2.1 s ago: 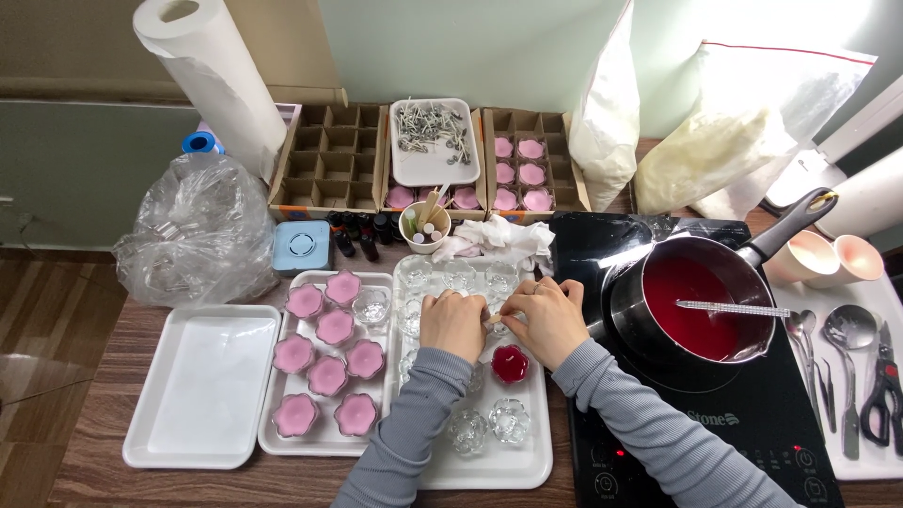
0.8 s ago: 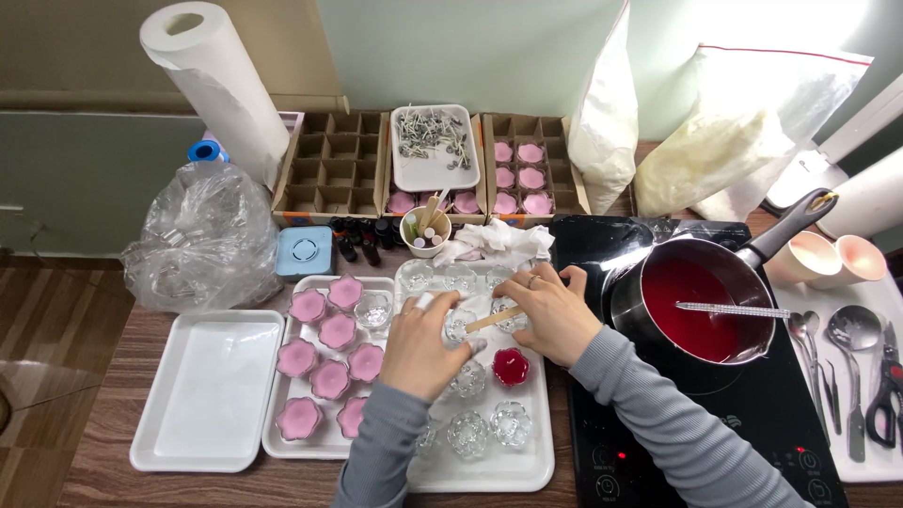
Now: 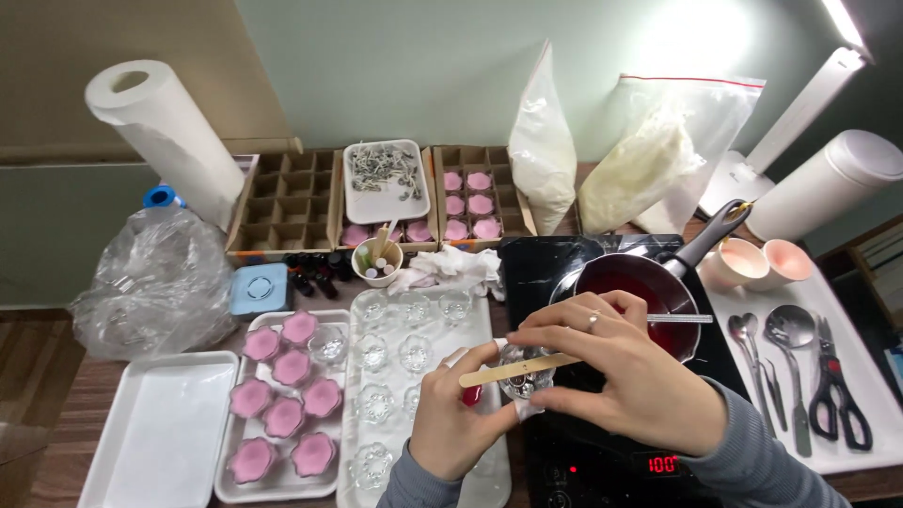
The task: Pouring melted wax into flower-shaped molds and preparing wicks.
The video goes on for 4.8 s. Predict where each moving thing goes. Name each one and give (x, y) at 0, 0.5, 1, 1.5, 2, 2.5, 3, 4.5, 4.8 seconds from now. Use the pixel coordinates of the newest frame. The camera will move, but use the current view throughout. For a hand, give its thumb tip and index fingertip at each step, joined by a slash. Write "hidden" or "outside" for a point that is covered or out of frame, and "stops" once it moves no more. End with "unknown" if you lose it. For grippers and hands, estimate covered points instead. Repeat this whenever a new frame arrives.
clear glass flower-shaped mold: (523, 373) (551, 355) (549, 352) (550, 352) (552, 359) (555, 361) (555, 362) (550, 361) (548, 355)
wooden craft stick: (519, 368) (541, 351) (544, 361) (547, 362) (551, 363) (555, 353) (556, 352) (539, 349) (558, 297)
left hand: (533, 402)/(506, 345) (562, 387)/(532, 331) (557, 385)/(533, 328) (562, 387)/(537, 327) (566, 392)/(536, 334) (566, 391)/(540, 332) (564, 389)/(542, 332) (559, 388)/(530, 334) (558, 386)/(531, 331)
right hand: (535, 404)/(515, 340) (560, 361)/(548, 345) (560, 366)/(555, 355) (565, 365)/(562, 353) (564, 369)/(549, 340) (570, 356)/(561, 344) (567, 360)/(560, 346) (553, 356)/(536, 335) (576, 312)/(561, 296)

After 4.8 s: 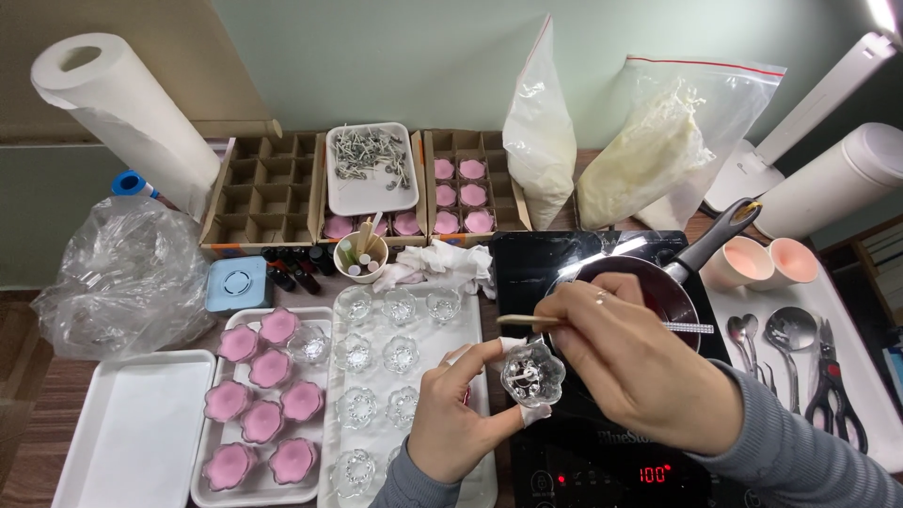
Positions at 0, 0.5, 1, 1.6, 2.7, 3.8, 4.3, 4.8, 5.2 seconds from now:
clear glass flower-shaped mold: (532, 375) (529, 377) (522, 373) (476, 362) (392, 291) (394, 307) (385, 314) (391, 324) (394, 320)
wooden craft stick: (542, 320) (536, 383) (543, 382) (499, 352) (396, 194) (370, 142) (359, 209) (360, 239) (350, 239)
candle wick with metal tab: (531, 377) hidden hidden (475, 361) (388, 208) (383, 176) stops
left hand: (541, 410)/(514, 348) (541, 407)/(515, 345) (535, 409)/(504, 347) (495, 390)/(458, 343) (408, 309)/(375, 270) (406, 327)/(378, 293) (402, 334)/(377, 303) (410, 345)/(380, 314) (410, 341)/(377, 309)
right hand: (562, 338)/(545, 320) (517, 386)/(522, 372) (521, 383)/(515, 374) (481, 363)/(484, 353) (391, 213)/(395, 206) (379, 162)/(382, 155) (383, 213)/(376, 214) (373, 218)/(374, 214) (369, 235)/(360, 215)

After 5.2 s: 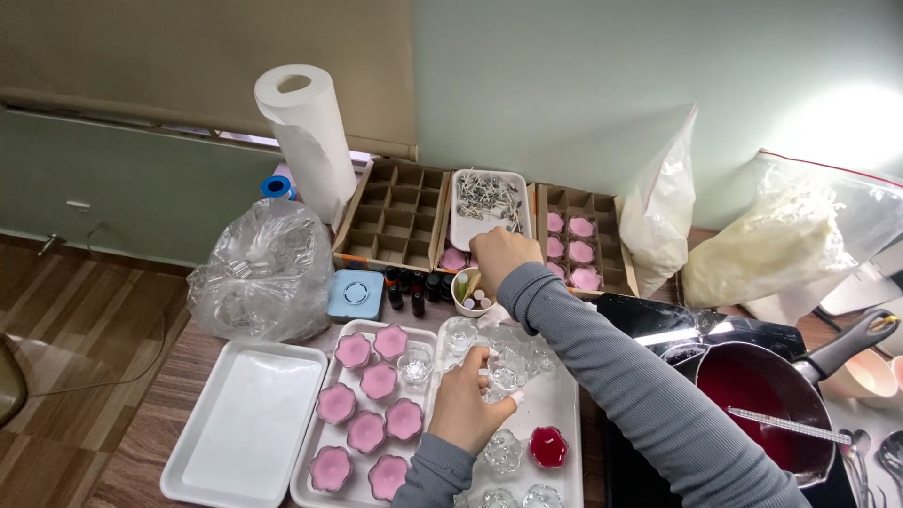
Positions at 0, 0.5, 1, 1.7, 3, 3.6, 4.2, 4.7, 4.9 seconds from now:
clear glass flower-shaped mold: (506, 371) (494, 359) (516, 369) (656, 467) (684, 449) (675, 454) (678, 463) (695, 483) (693, 487)
metal spoon with patterned handle: (779, 422) (779, 422) (779, 422) (779, 422) (794, 437) (854, 429) (809, 418) (797, 461) (800, 438)
left hand: (520, 397)/(489, 356) (507, 385)/(480, 344) (524, 398)/(500, 349) (668, 503)/(647, 438) (699, 474)/(676, 424) (689, 483)/(663, 426) (693, 491)/(669, 432) outside/(684, 457) outside/(681, 459)
right hand: (491, 283)/(485, 262) (477, 273)/(473, 277) (493, 305)/(497, 276) (901, 485)/outside (872, 464)/(854, 453) outside (825, 443)/(821, 427) (853, 489)/(840, 474) (856, 462)/(844, 448)

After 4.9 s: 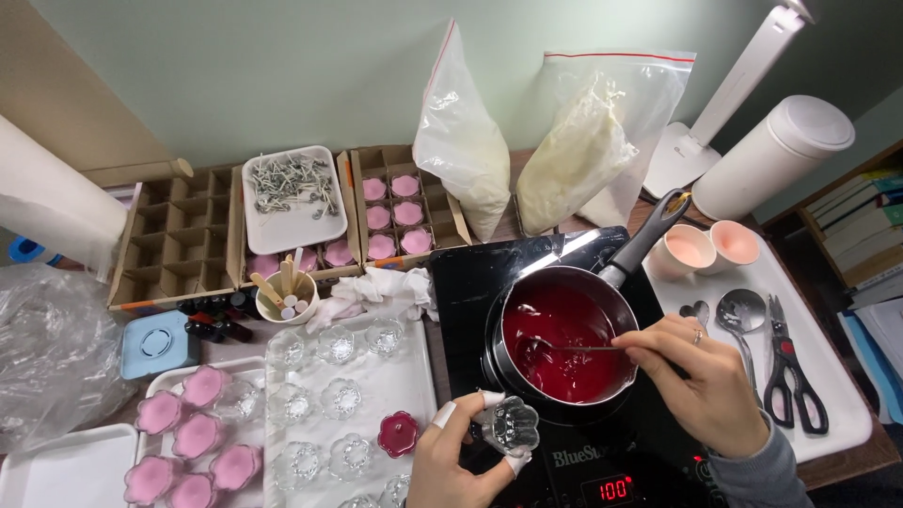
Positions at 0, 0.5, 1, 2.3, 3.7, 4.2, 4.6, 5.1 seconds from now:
clear glass flower-shaped mold: (511, 425) (499, 407) (496, 403) (547, 341) (505, 343) (490, 365) (496, 372) (532, 355)
metal spoon with patterned handle: (578, 349) (615, 330) (598, 352) (653, 312) (633, 322) (604, 348) (598, 345) (647, 313)
left hand: (524, 452)/(499, 401) (515, 433)/(489, 385) (511, 430)/(480, 381) (564, 365)/(525, 319) (523, 372)/(479, 328) (505, 396)/(469, 347) (512, 400)/(477, 353) (544, 386)/(511, 335)
right hand: (631, 352)/(622, 341) (679, 327)/(665, 319) (678, 339)/(662, 335) (755, 302)/(730, 300) (729, 320)/(707, 316) (669, 339)/(653, 334) (679, 339)/(660, 336) (746, 312)/(724, 308)

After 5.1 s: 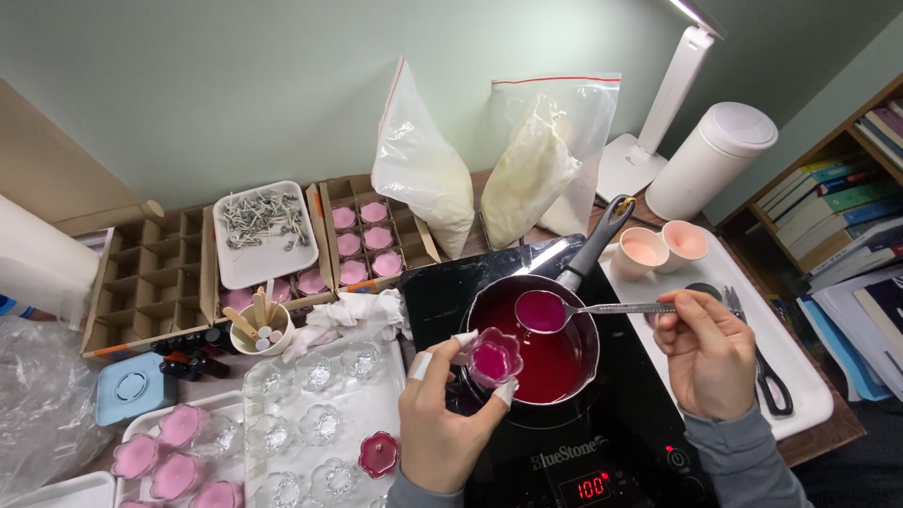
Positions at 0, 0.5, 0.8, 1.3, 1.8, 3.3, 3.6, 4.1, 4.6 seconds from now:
clear glass flower-shaped mold: (494, 357) (512, 335) (512, 333) (508, 334) (482, 351) (503, 342) (509, 336) (506, 338) (499, 337)
metal spoon with patterned handle: (600, 309) (596, 296) (590, 308) (593, 330) (596, 309) (600, 295) (589, 303) (591, 328) (601, 296)
left hand: (508, 385)/(473, 341) (528, 362)/(490, 317) (528, 359)/(490, 315) (523, 362)/(485, 317) (497, 380)/(462, 338) (518, 367)/(484, 322) (523, 361)/(490, 318) (521, 362)/(486, 317) (514, 365)/(480, 321)
right hand: (690, 300)/(670, 298) (696, 278)/(675, 278) (689, 293)/(668, 290) (704, 337)/(692, 324) (687, 301)/(669, 298) (693, 273)/(671, 274) (680, 279)/(658, 279) (701, 327)/(683, 323) (705, 284)/(681, 282)

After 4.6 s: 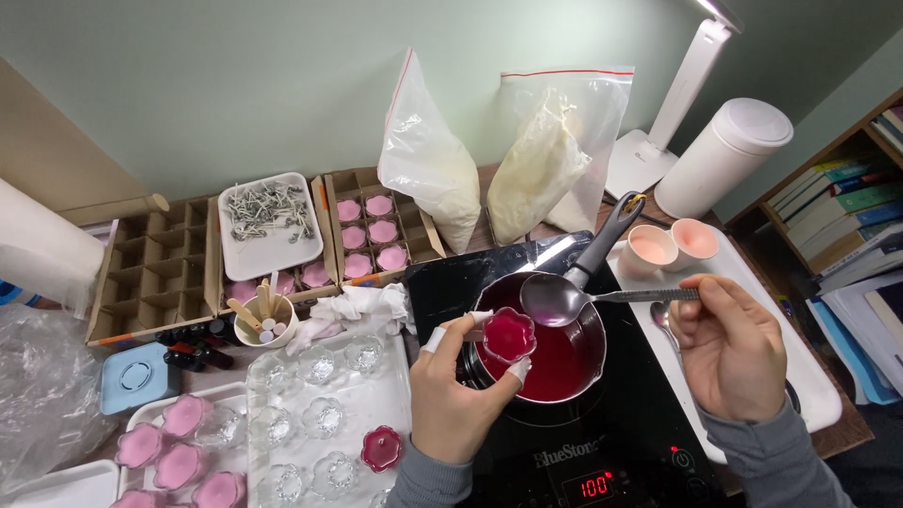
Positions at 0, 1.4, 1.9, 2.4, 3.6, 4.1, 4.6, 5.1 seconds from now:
clear glass flower-shaped mold: (508, 336) (485, 350) (511, 342) (511, 340) (469, 352) (468, 351) (485, 344) (509, 337)
metal spoon with patterned handle: (611, 296) (590, 313) (595, 302) (592, 319) (574, 330) (568, 332) (599, 299) (591, 298)
left hand: (523, 364)/(489, 319) (498, 380)/(464, 332) (527, 370)/(490, 324) (526, 368)/(488, 322) (490, 383)/(447, 338) (486, 381)/(445, 337) (501, 376)/(462, 331) (526, 366)/(488, 321)
right hand: (717, 286)/(692, 284) (677, 299)/(658, 298) (693, 281)/(671, 281) (703, 313)/(685, 302) (643, 315)/(628, 313) (641, 315)/(624, 315) (691, 282)/(673, 282) (685, 275)/(663, 275)

